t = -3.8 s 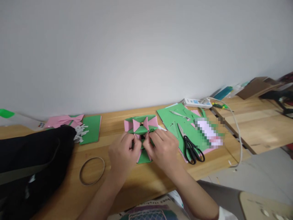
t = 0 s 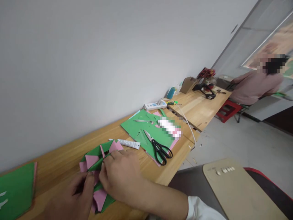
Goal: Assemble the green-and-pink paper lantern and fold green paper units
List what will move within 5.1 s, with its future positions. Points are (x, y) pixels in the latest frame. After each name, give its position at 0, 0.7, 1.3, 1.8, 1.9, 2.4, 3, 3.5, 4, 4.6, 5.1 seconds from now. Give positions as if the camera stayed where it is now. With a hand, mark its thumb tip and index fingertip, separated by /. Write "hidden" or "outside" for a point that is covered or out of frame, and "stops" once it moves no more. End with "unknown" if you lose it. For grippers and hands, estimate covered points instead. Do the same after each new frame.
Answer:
left hand: (88, 178)/(91, 182) (79, 176)/(82, 180) (78, 175)/(80, 181) (72, 172)/(74, 175) (72, 171)/(73, 174) (74, 170)/(75, 167) (92, 159)/(94, 156) (95, 158)/(95, 162) (95, 158)/(96, 164) (83, 163)/(91, 162) (91, 166)/(96, 162)
right hand: (100, 170)/(104, 171) (156, 148)/(156, 146) (159, 153)/(160, 147) (160, 155)/(160, 148) (160, 155)/(160, 148) (160, 154)/(161, 150) (159, 152)/(159, 149) (159, 153)/(159, 149) (115, 148)/(112, 149) (103, 154)/(103, 157) (102, 153)/(104, 157)

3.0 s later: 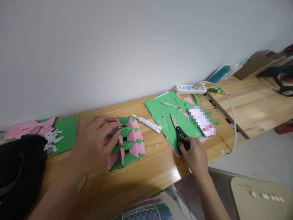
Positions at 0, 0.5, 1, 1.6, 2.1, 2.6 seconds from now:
left hand: (118, 130)/(121, 127) (121, 130)/(121, 133) (121, 130)/(121, 135) (111, 132)/(117, 132) (117, 136)/(121, 134) (118, 134)/(122, 134)
right hand: (183, 143)/(184, 140) (183, 143)/(183, 139) (141, 127)/(137, 126) (128, 128)/(128, 130) stops

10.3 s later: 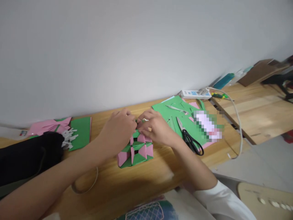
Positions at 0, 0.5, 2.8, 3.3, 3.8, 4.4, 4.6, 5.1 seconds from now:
green-and-pink paper lantern: (135, 143) (136, 141) hidden (129, 147) (133, 145) (135, 144) (133, 144) (129, 142)
white glue tube: hidden hidden hidden hidden hidden (154, 125) (154, 125) (160, 129)
right hand: (140, 130)/(138, 133) (144, 129)/(140, 130) (188, 148)/(190, 143) (189, 148)/(190, 143) (188, 148)/(191, 143) (159, 130)/(158, 125) (159, 129)/(158, 126) (165, 136)/(164, 129)

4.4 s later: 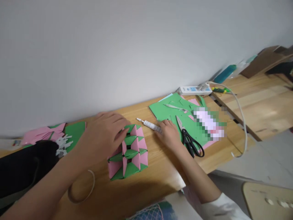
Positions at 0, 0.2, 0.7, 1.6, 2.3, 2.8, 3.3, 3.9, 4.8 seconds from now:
green-and-pink paper lantern: (128, 151) (126, 151) (121, 150) (121, 150) (121, 150) (121, 150) (121, 150) (123, 152) (124, 151)
white glue tube: (152, 126) (152, 126) (156, 132) (172, 123) (171, 124) (172, 124) (172, 124) (167, 127) (168, 127)
small white glue cap: (139, 119) (138, 119) (137, 123) (79, 130) (95, 138) stops
left hand: (126, 128)/(129, 129) (122, 120)/(125, 123) (136, 122)/(138, 124) (83, 129)/(86, 128) (105, 162)/(115, 158) unknown
right hand: (156, 131)/(156, 125) (157, 130)/(156, 127) (161, 139)/(160, 132) (182, 115)/(173, 122) (178, 116)/(171, 120) (178, 117)/(171, 121) (179, 118)/(174, 122) (175, 117)/(169, 123) (175, 119)/(170, 123)

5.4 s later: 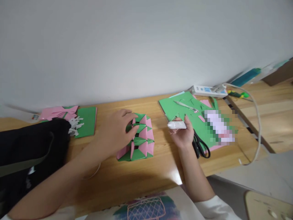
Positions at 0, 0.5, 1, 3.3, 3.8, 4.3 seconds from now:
green-and-pink paper lantern: (135, 137) (130, 151) (140, 160) hidden hidden (138, 154)
white glue tube: (177, 125) (175, 122) (177, 123) (171, 138) stops
left hand: (137, 126)/(138, 121) (129, 141)/(134, 133) (143, 147)/(143, 142) unknown
right hand: (184, 115)/(179, 119) (183, 114)/(180, 119) (183, 116)/(181, 120) (184, 125)/(173, 132) (181, 125)/(171, 131) (182, 127)/(172, 133)

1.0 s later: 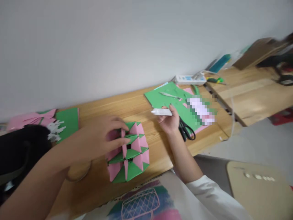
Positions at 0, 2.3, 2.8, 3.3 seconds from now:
white glue tube: (163, 112) (155, 125) (152, 125) (152, 125)
right hand: (167, 104)/(165, 108) (165, 110)/(156, 119) (162, 111)/(154, 118) (163, 112)/(154, 119)

